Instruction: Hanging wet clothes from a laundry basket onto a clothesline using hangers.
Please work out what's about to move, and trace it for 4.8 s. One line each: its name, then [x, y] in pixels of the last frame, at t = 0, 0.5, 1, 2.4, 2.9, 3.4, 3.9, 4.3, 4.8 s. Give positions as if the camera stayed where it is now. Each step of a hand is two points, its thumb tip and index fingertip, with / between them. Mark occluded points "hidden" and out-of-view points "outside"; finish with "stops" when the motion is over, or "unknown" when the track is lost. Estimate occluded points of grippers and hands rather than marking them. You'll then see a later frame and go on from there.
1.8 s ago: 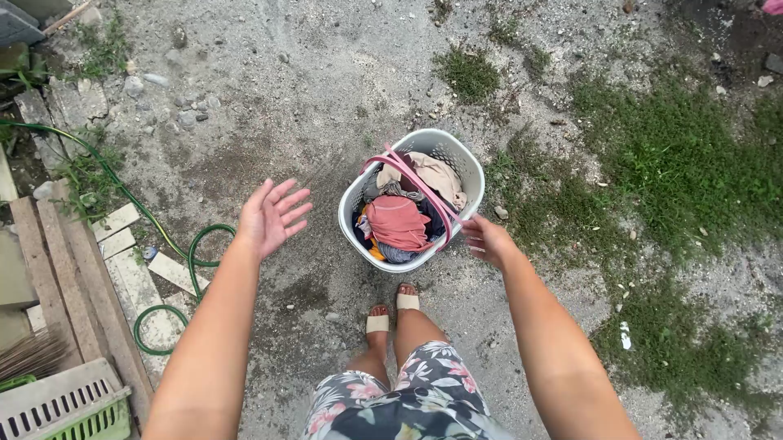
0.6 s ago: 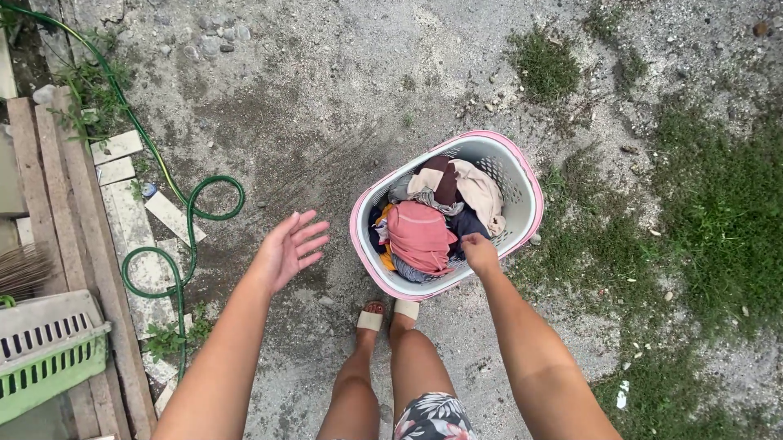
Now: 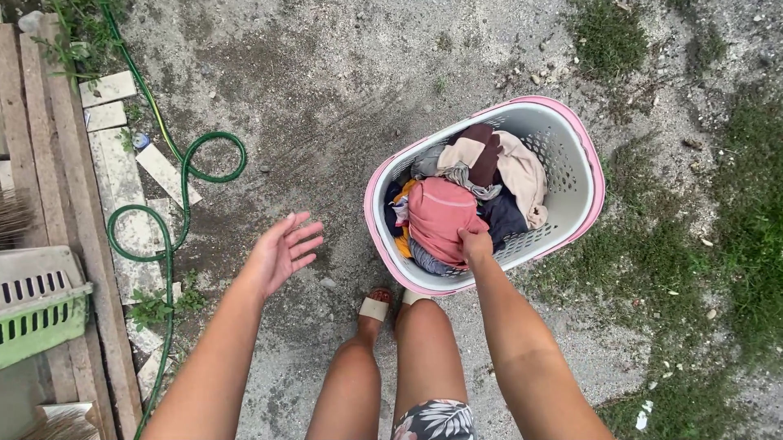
salmon pink T-shirt: [442, 220] [421, 222] [456, 339] [421, 349] outside [418, 418] [384, 395] outside outside
left hand: [290, 215]/[310, 214] [371, 261]/[364, 237] [403, 228]/[405, 212] [433, 311]/[433, 298] [489, 301]/[493, 322] [394, 302]/[394, 307] [361, 408]/[396, 291] [409, 388]/[416, 350] outside/[479, 420]
right hand: [457, 229]/[459, 226] [445, 215]/[451, 225] [702, 432]/outside [522, 276]/[513, 260] [450, 393]/[455, 344] [587, 384]/[530, 339] [488, 341]/[471, 310] [398, 432]/[487, 339] outside/[507, 388]

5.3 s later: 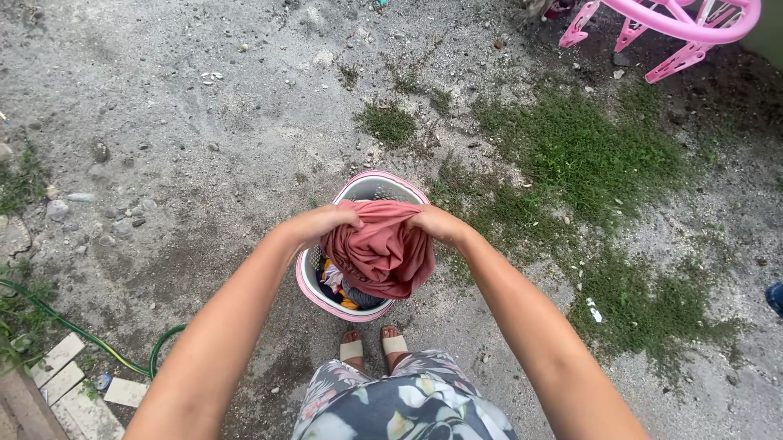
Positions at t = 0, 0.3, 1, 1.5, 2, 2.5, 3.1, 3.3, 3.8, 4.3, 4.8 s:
salmon pink T-shirt: [382, 248] [379, 249] [362, 235] [362, 237] [361, 204] [377, 220] [354, 234] [365, 225] [384, 224] [392, 227] [364, 235]
left hand: [360, 224]/[368, 223] [355, 263]/[360, 256] [358, 223]/[372, 202] [339, 212]/[335, 223] [360, 245]/[363, 245] [353, 219]/[348, 230] [328, 190]/[319, 194] [323, 206]/[286, 200] [375, 240]/[379, 227] [347, 268]/[346, 254] [376, 195]/[385, 201]
right hand: [406, 227]/[397, 220] [407, 218]/[392, 204] [370, 222]/[355, 222] [395, 183]/[386, 176] [380, 143]/[368, 121] [415, 185]/[415, 179] [391, 205]/[380, 205] [396, 183]/[380, 182] [392, 178]/[377, 175] [439, 158]/[433, 162] [404, 202]/[395, 224]

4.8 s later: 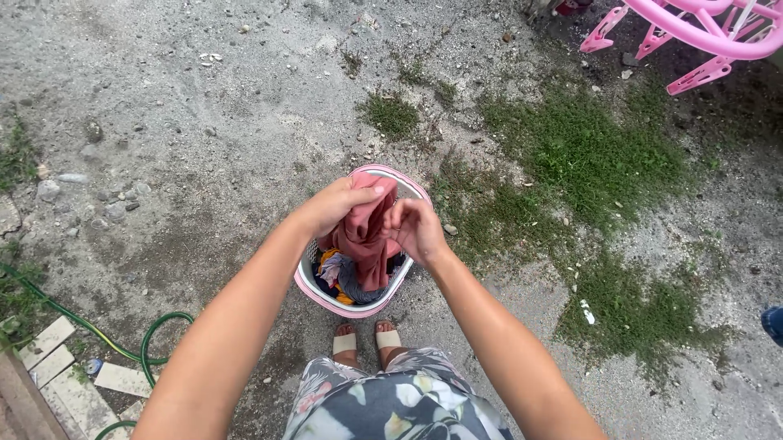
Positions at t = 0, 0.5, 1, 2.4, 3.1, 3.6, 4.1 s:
salmon pink T-shirt: [367, 230] [362, 227] [355, 239] [480, 196] [518, 154] [483, 146] [465, 174]
left hand: [382, 190]/[390, 196] [350, 184]/[359, 181] [358, 178]/[365, 178] [419, 66]/[429, 68] [660, 15]/[659, 23] outside [551, 24]/[560, 21]
right hand: [408, 197]/[399, 219] [377, 201]/[358, 209] [377, 207]/[382, 182] [662, 174]/[662, 177] outside outside outside

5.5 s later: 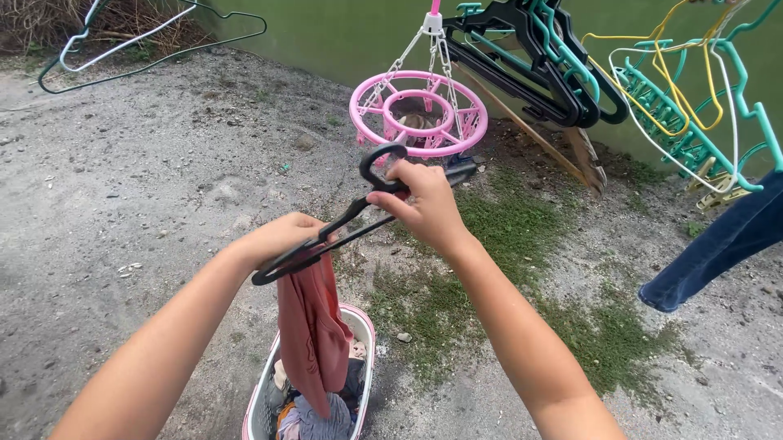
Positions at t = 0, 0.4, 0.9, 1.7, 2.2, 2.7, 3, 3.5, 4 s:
salmon pink T-shirt: [313, 328] [305, 319] [320, 317] [350, 299] [360, 299] [306, 303] [269, 244] [294, 120] [326, 176]
black plastic hanger: [367, 210] [390, 215] [365, 237] [368, 221] [366, 216] [311, 193] [292, 119] outside [324, 34]
left hand: [341, 239]/[334, 255] [330, 235]/[337, 242] [337, 219]/[346, 221] [310, 225]/[312, 221] [316, 244]/[306, 222] [255, 225]/[251, 229] [247, 149]/[244, 156] [270, 29]/[264, 40] [300, 64]/[288, 71]
right hand: [369, 200]/[393, 185] [416, 205]/[396, 219] [388, 221]/[372, 239] [376, 203]/[392, 206] [360, 203]/[381, 201] [327, 178]/[335, 146] [332, 142]/[334, 137] [364, 157]/[362, 125] [371, 151]/[361, 133]

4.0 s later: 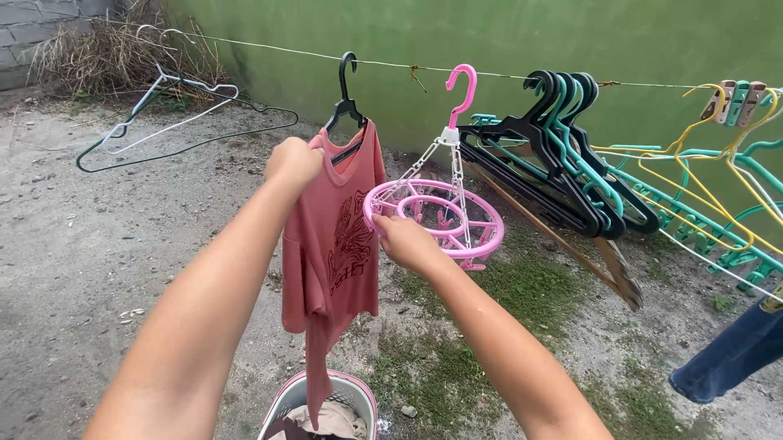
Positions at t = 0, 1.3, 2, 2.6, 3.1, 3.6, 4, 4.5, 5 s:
salmon pink T-shirt: [334, 251] [286, 271] stops
blue-gray garment: outside outside outside outside [104, 400] outside outside outside outside
pink round peg hanger: [433, 218] [374, 219] stops
left hand: [318, 150]/[306, 154] [223, 366]/[228, 364] outside outside outside [221, 432]/[226, 437] [203, 405]/[202, 414] [266, 377]/[275, 377] outside/[262, 397]
right hand: [384, 237]/[374, 217] [325, 398]/[321, 391] outside outside [246, 431]/[237, 436] [327, 396]/[322, 395] [377, 406]/[376, 404] [293, 423]/[295, 413] [318, 364]/[299, 377]

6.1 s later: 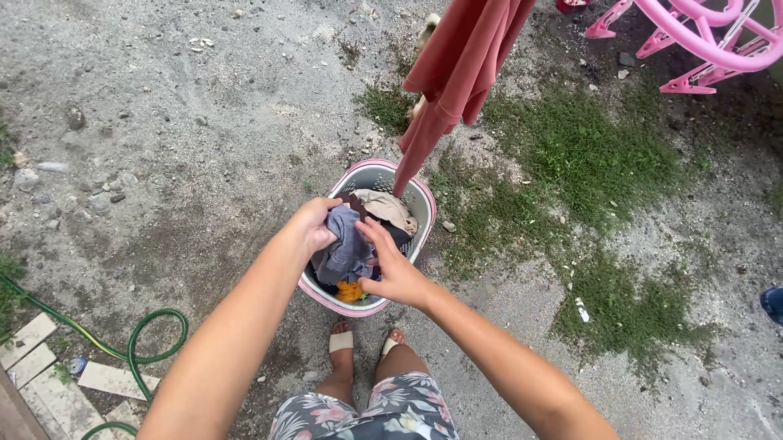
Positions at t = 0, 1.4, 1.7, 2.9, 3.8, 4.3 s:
blue-gray garment: [344, 247] [352, 248] [347, 243] [350, 256] [353, 254] [360, 255]
left hand: [341, 199]/[348, 202] [315, 245]/[305, 215] [308, 229]/[306, 231] [328, 254]/[312, 237] [329, 243]/[320, 234] [337, 269]/[341, 254]
right hand: [362, 282]/[356, 224] [395, 207]/[388, 209] [377, 247]/[371, 203] [382, 226]/[372, 223] [383, 255]/[389, 239] [390, 228]/[370, 212]

